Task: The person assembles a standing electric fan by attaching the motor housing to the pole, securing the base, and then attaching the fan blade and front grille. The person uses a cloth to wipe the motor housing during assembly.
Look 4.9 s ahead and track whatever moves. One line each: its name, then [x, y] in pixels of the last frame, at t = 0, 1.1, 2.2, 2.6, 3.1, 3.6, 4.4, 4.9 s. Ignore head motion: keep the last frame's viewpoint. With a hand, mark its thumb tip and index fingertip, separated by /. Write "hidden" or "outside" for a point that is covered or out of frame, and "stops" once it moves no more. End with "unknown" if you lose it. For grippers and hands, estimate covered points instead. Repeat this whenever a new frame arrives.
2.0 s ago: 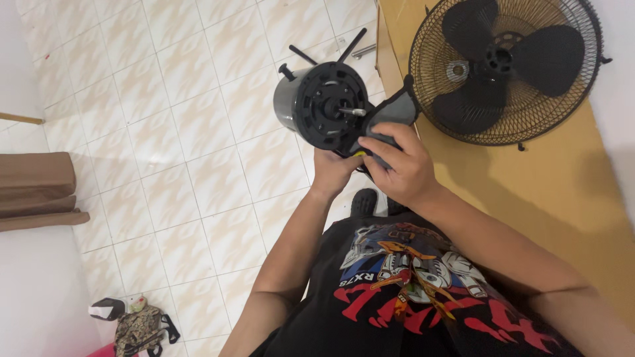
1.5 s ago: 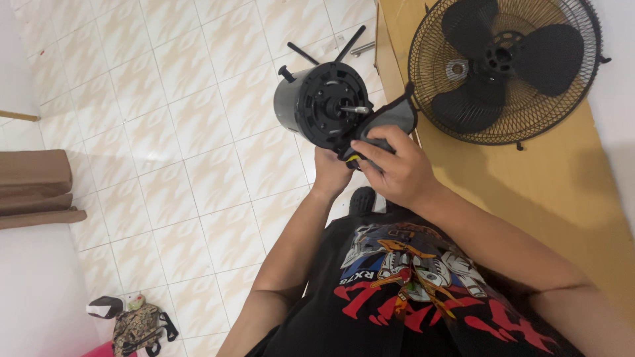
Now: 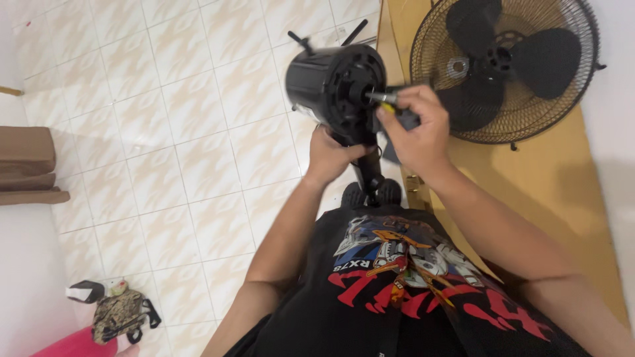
black fan motor with pole: [339, 99] [337, 76] [307, 75] [343, 75] [389, 78] [428, 103] [405, 140] [397, 144]
gray and yellow cloth: [405, 114] [387, 99] [451, 174] [480, 169] stops
left hand: [368, 149]/[364, 131] [354, 131]/[351, 93] [350, 107]/[343, 101] [380, 120]/[376, 107] [382, 135]/[381, 136] [312, 102]/[305, 105] [360, 113]/[362, 95] [346, 114]/[343, 100]
right hand: [384, 112]/[393, 106] [378, 116]/[377, 105] [446, 154]/[448, 149] [388, 155]/[411, 102] [385, 142]/[388, 104] [421, 146]/[411, 117] [406, 178]/[399, 128] [405, 179]/[400, 145]

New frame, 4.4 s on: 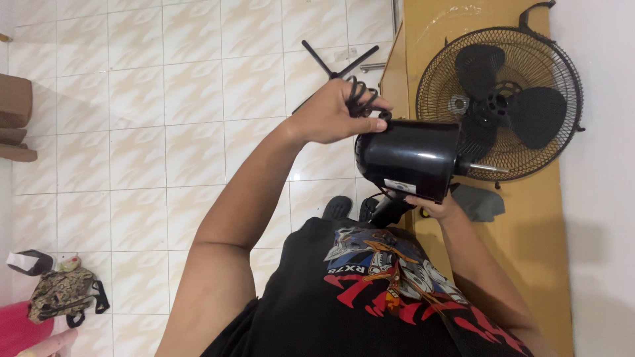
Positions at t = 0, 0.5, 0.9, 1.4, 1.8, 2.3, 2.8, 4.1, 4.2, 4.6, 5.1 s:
black fan motor with pole: [409, 164] [396, 167] [395, 171] [380, 174] [382, 173] [381, 173] [382, 176] [384, 178] [383, 178] [382, 178] [395, 156]
left hand: [383, 128]/[386, 112] [368, 127]/[368, 113] [332, 117]/[353, 91] [352, 108]/[340, 119] [364, 122]/[344, 137] [351, 140]/[351, 136] [345, 149]/[352, 136] [357, 151]/[352, 146] [355, 149]/[357, 141] [352, 142]/[373, 129] [337, 97]/[351, 73]
right hand: [403, 200]/[404, 152] [397, 202]/[399, 168] [397, 207]/[399, 169] [389, 208]/[387, 179] [395, 207]/[390, 172] [392, 205]/[386, 164] [388, 203]/[380, 177] [388, 205]/[383, 173] [389, 210]/[387, 170] [390, 208]/[387, 175] [392, 192]/[397, 169]

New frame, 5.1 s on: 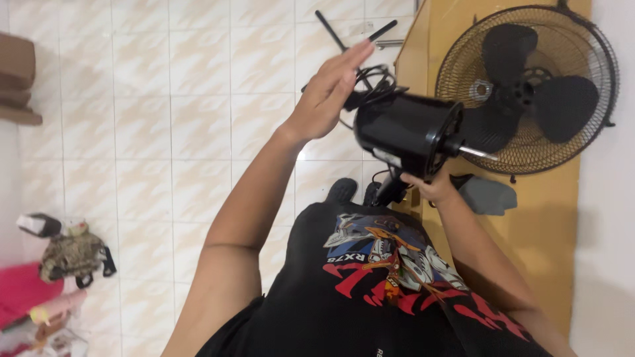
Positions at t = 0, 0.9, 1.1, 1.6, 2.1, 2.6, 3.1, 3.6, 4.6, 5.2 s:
black fan motor with pole: [407, 139] [458, 14] [457, 12] outside [459, 4] [454, 10] outside [475, 21] [487, 53] [484, 35]
left hand: [353, 76]/[370, 48] [310, 106]/[312, 99] [322, 96]/[323, 89] [323, 97]/[325, 92] [349, 71]/[350, 67] [328, 77]/[328, 74] [333, 90]/[330, 70] [347, 71]/[343, 62] [376, 58]/[372, 37] [349, 63]/[355, 54]
right hand: [402, 177]/[408, 153] [437, 30]/[448, 3] [434, 30]/[444, 12] [441, 15]/outside [438, 24]/[456, 3] [433, 20]/[447, 12] [442, 10]/outside outside outside outside

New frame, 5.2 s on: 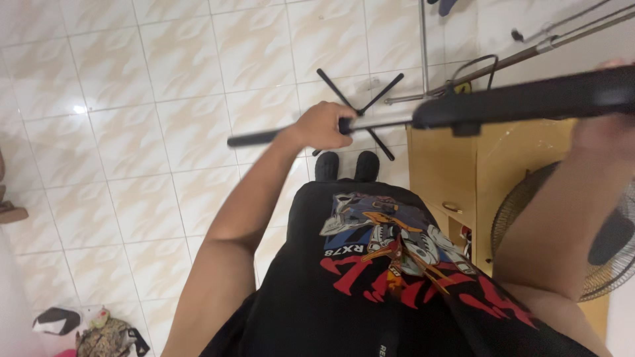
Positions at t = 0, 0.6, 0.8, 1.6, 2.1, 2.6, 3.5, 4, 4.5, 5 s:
black fan motor with pole: [476, 109] [479, 108] [477, 107] [477, 124] [478, 113] [480, 113] [502, 126] [517, 98] [554, 88] [573, 85]
left hand: [348, 141]/[352, 131] [340, 150]/[340, 144] [337, 149]/[334, 144] [341, 159]/[345, 151] [361, 122]/[361, 109] [348, 137]/[353, 118] [370, 166]/[375, 157] [377, 154]/[374, 142] [392, 140]/[394, 127] [406, 142]/[402, 120]
right hand: outside/[634, 64] outside/[630, 70] outside/[627, 73] outside/[628, 82] outside/[632, 82] outside/[632, 79] [626, 98]/[621, 84] [444, 113]/[441, 131] [497, 75]/[497, 106] [506, 81]/[510, 106]

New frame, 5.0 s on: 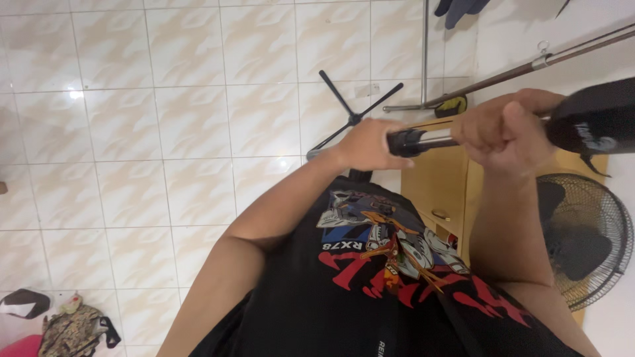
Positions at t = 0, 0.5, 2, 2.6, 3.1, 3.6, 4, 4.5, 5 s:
black fan motor with pole: [566, 123] [540, 129] [548, 40] [513, 95] [470, 117] [477, 128] [456, 138] [449, 145] [438, 148]
left hand: [408, 163]/[406, 142] [430, 166]/[427, 155] [422, 121]/[419, 107] [356, 142]/[355, 134] [331, 161]/[323, 140] [323, 181]/[316, 171] [313, 192]/[307, 186] [301, 203]/[295, 199] [301, 200]/[295, 196]
right hand: [513, 110]/[513, 134] [436, 155]/[453, 154] [424, 82]/[420, 95] outside [500, 110]/[518, 91] [429, 127]/[450, 109] [412, 144]/[425, 129] [405, 159]/[418, 140] [396, 165]/[401, 145]

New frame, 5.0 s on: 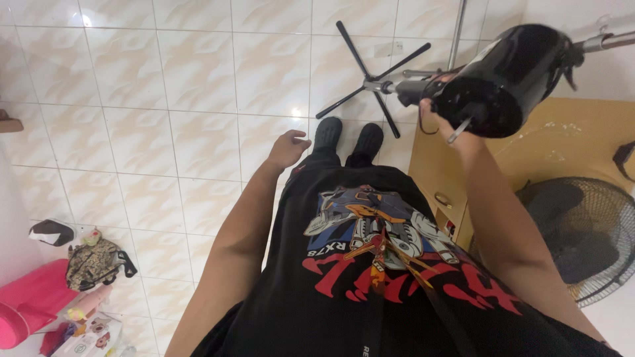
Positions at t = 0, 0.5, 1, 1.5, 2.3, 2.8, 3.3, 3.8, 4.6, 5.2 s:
black fan motor with pole: [481, 91] [479, 87] [447, 68] [444, 75] [444, 63] [448, 58] [451, 50] [446, 53] outside outside
left hand: [309, 142]/[303, 134] [305, 146]/[299, 138] [316, 135]/[310, 128] [320, 130]/[315, 120] [312, 132]/[307, 122] [306, 134]/[301, 124] [303, 135]/[297, 127] [320, 122]/[316, 113] outside outside
right hand: [423, 109]/[433, 84] [422, 110]/[434, 85] [412, 92]/[419, 67] [409, 93]/[417, 69] [402, 93]/[407, 69] [403, 90]/[407, 67] [399, 89]/[404, 67] [399, 87]/[409, 70] outside outside

